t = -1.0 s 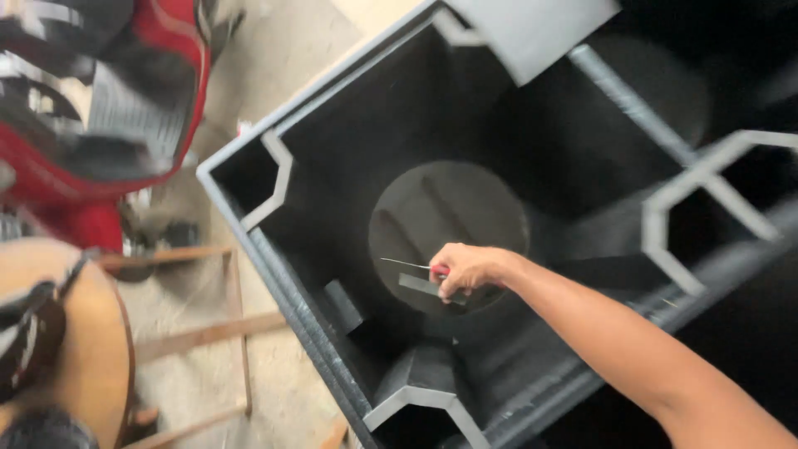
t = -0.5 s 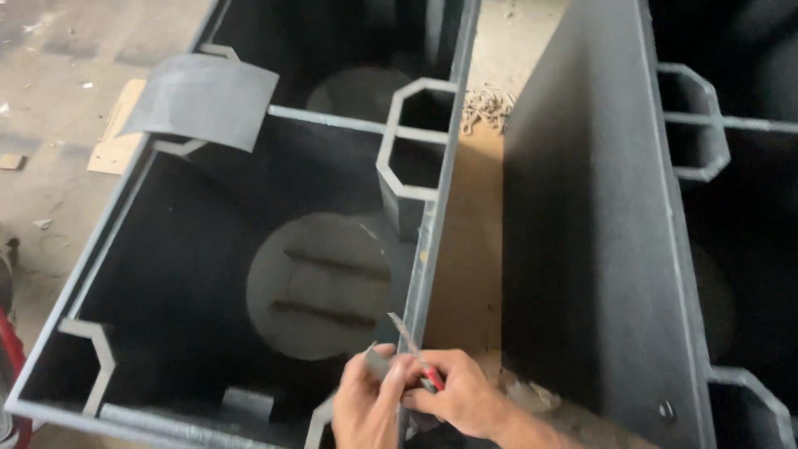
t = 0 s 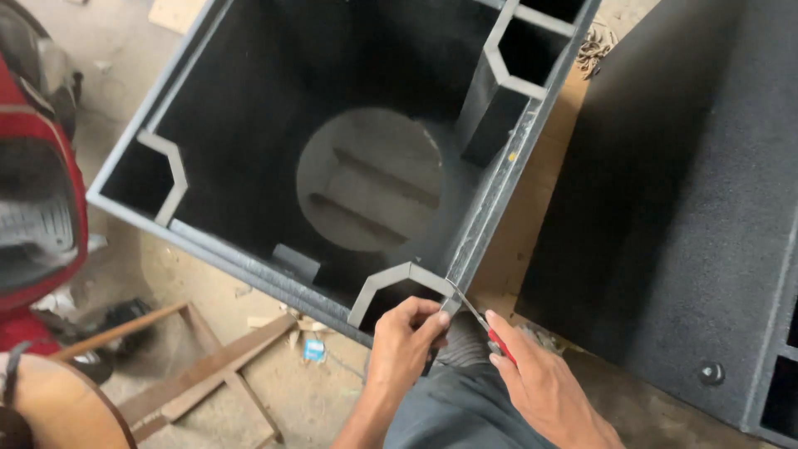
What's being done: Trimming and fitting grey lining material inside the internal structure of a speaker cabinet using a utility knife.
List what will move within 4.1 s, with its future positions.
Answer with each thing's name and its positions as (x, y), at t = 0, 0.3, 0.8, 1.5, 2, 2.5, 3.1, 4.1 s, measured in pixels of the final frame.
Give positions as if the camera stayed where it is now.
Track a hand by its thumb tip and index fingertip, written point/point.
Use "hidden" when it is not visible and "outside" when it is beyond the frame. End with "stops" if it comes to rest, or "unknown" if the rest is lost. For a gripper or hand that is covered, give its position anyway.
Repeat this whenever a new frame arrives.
red utility knife: (495, 338) (490, 331) (476, 308) (480, 311) (504, 328) (480, 286) (614, 396) outside
narrow grey lining strip: (448, 309) (450, 304) (452, 298) (453, 294) (451, 297) (469, 330) (490, 367) outside
left hand: (444, 316)/(446, 322) (449, 302)/(446, 318) (447, 299)/(446, 318) (448, 297)/(446, 314) (448, 299)/(439, 316) (456, 371)/(450, 382) (490, 392)/(490, 358) outside
right hand: (495, 360)/(491, 316) (497, 357)/(484, 315) (502, 340)/(482, 306) (520, 338)/(491, 309) (534, 358)/(515, 329) (469, 305)/(477, 302) (589, 410)/(585, 390) outside

